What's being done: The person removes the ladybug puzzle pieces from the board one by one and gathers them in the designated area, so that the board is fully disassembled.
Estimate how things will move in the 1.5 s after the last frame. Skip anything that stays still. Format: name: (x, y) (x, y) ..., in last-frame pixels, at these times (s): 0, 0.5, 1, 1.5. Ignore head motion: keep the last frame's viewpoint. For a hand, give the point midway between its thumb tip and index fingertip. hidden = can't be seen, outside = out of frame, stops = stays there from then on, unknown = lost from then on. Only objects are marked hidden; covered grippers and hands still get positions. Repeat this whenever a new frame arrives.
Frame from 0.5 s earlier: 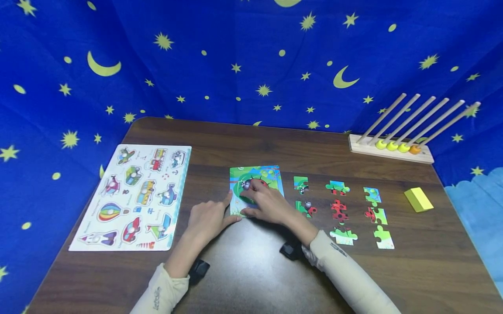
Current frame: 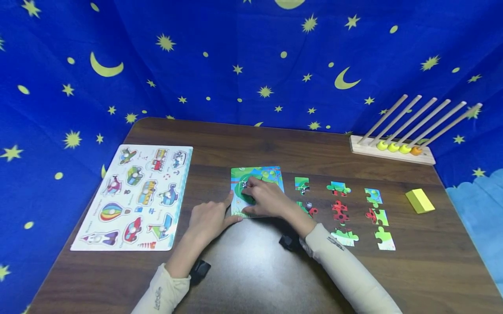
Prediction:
green and white grass jigsaw corner piece: (239, 207) (241, 205) (269, 207) (300, 229)
right hand: (240, 203) (243, 204) (268, 206) (298, 228)

